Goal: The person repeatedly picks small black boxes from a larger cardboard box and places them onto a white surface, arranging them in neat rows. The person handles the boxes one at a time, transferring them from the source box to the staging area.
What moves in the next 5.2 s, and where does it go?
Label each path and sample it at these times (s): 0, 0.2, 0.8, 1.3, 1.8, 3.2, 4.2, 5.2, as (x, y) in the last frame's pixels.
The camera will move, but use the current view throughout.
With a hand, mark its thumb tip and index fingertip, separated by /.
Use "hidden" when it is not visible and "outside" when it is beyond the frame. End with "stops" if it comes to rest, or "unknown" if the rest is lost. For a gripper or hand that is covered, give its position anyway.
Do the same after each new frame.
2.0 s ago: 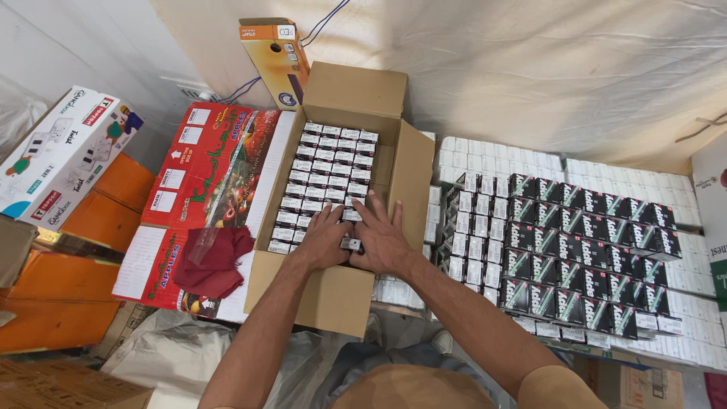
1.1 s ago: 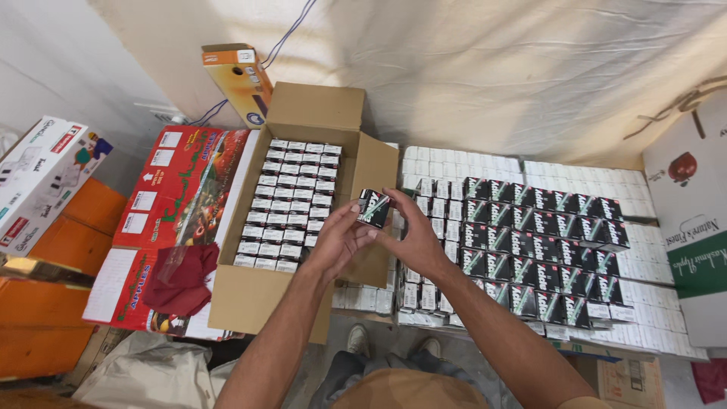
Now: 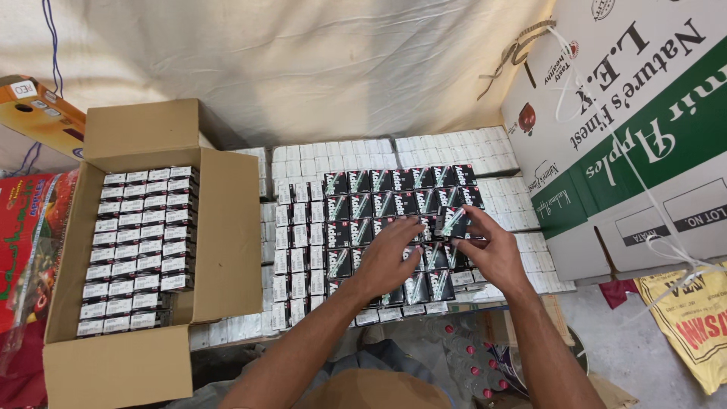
small black Addo box: (174, 283) (174, 283) (174, 283) (174, 283) (174, 283) (170, 281) (167, 275) (195, 244)
left hand: (419, 249)/(425, 225) (437, 256)/(438, 230) (446, 262)/(441, 234) (445, 259)/(437, 234) (388, 261)/(394, 231) (160, 294)/(156, 281) (150, 281)/(159, 272) (188, 249)/(196, 221)
right hand: (457, 246)/(464, 207) (470, 247)/(473, 210) (458, 241)/(454, 223) (454, 242)/(454, 222) (410, 238)/(405, 218) (167, 295)/(171, 276) (163, 286)/(173, 268) (188, 269)/(196, 219)

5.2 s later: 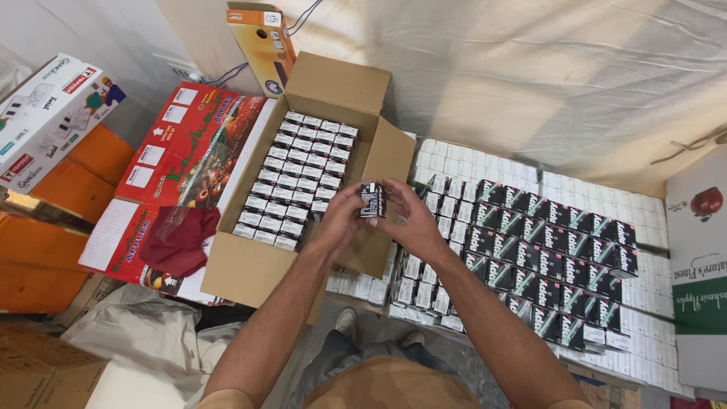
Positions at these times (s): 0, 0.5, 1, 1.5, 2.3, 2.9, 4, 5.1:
small black Addo box: (371, 200) (480, 216) (588, 279) (632, 291) (623, 286) stops
left hand: (365, 203)/(375, 181) (465, 212)/(472, 198) (561, 275)/(563, 258) (612, 316)/(616, 288) (606, 310)/(611, 286) (605, 311)/(611, 287) (605, 308)/(615, 284) (469, 248)/(474, 224)
right hand: (370, 220)/(384, 179) (470, 239)/(491, 200) (585, 301)/(610, 264) (627, 314)/(652, 285) (617, 303)/(628, 286) (668, 251)/(668, 244) (631, 237)/(639, 224) (495, 225)/(498, 200)

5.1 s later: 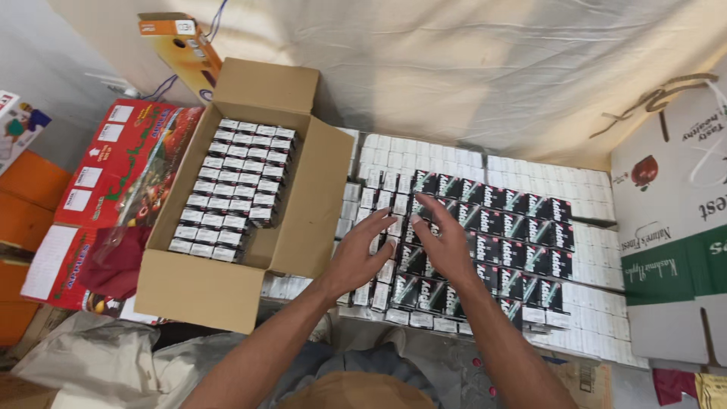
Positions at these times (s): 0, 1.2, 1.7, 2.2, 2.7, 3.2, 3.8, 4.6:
small black Addo box: (261, 214) (261, 214) (261, 218) (254, 198) (288, 203) (395, 240) (542, 288) (537, 286)
left hand: (392, 242)/(397, 218) (249, 221)/(252, 208) (255, 231)/(252, 212) (252, 206)/(249, 189) (284, 195)/(297, 188) (380, 231)/(392, 230) (489, 298)/(502, 282) (506, 307)/(515, 292)
right hand: (416, 217)/(418, 192) (259, 220)/(262, 207) (264, 227)/(266, 213) (250, 201)/(258, 181) (276, 225)/(280, 180) (384, 260)/(402, 213) (540, 309)/(556, 271) (540, 307)/(549, 270)

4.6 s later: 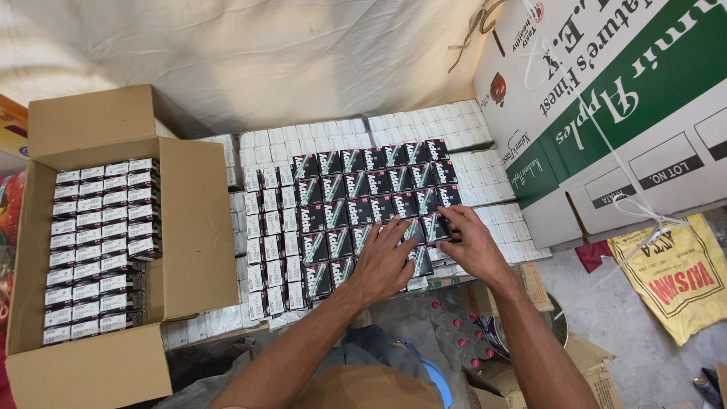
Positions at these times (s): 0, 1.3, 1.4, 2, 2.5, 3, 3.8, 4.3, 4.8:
small black Addo box: (141, 247) (141, 247) (141, 247) (141, 247) (141, 247) (139, 248) (125, 248) (158, 243) (324, 236)
left hand: (413, 259)/(417, 241) (379, 253)/(383, 231) (357, 248)/(361, 225) (196, 278)/(195, 257) (140, 280)/(129, 262) (153, 256)/(121, 251) (129, 260)/(116, 246) (134, 236)/(161, 213) (298, 226)/(317, 215)
right hand: (442, 246)/(440, 209) (412, 227)/(405, 218) (385, 234)/(376, 225) (216, 261)/(212, 244) (141, 255)/(142, 240) (151, 250)/(141, 242) (127, 230)/(126, 229) (144, 277)/(144, 212) (330, 256)/(323, 216)

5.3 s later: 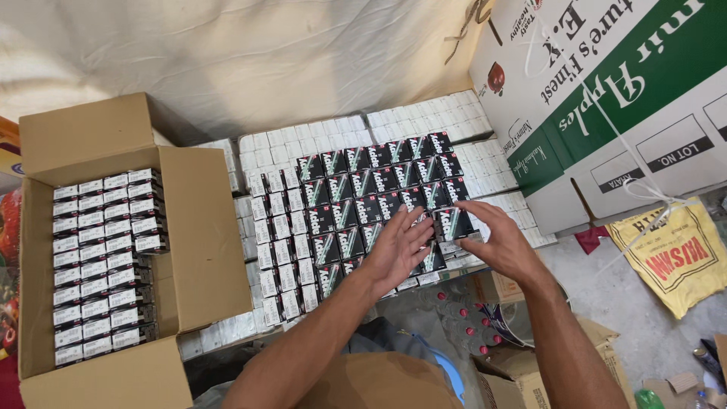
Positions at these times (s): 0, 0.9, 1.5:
small black Addo box: (454, 224) (468, 214) (468, 212)
left hand: (403, 204)/(421, 208) (452, 241)/(457, 217) (467, 246)/(456, 209)
right hand: (466, 247)/(456, 205) (477, 229)/(479, 190) (486, 198)/(472, 184)

